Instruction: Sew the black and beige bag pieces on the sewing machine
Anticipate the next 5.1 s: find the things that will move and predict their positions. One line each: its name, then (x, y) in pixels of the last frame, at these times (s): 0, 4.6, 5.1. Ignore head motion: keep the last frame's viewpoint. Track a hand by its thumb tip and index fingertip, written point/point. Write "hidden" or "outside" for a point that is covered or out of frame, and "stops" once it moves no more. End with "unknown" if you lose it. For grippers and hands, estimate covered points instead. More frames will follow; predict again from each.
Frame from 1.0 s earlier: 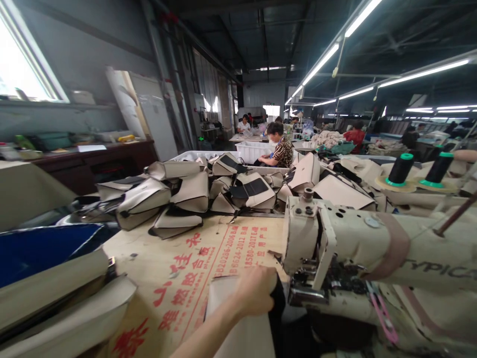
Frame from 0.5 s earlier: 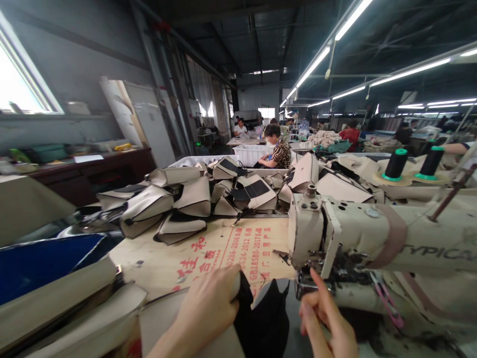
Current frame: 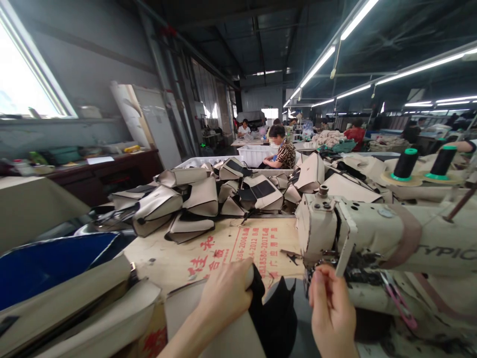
beige and black bag: (227, 323) (291, 171) (291, 171)
beige and black bag: (63, 301) outside outside
right hand: (315, 286)/(314, 274) outside/(334, 340) outside/(348, 340)

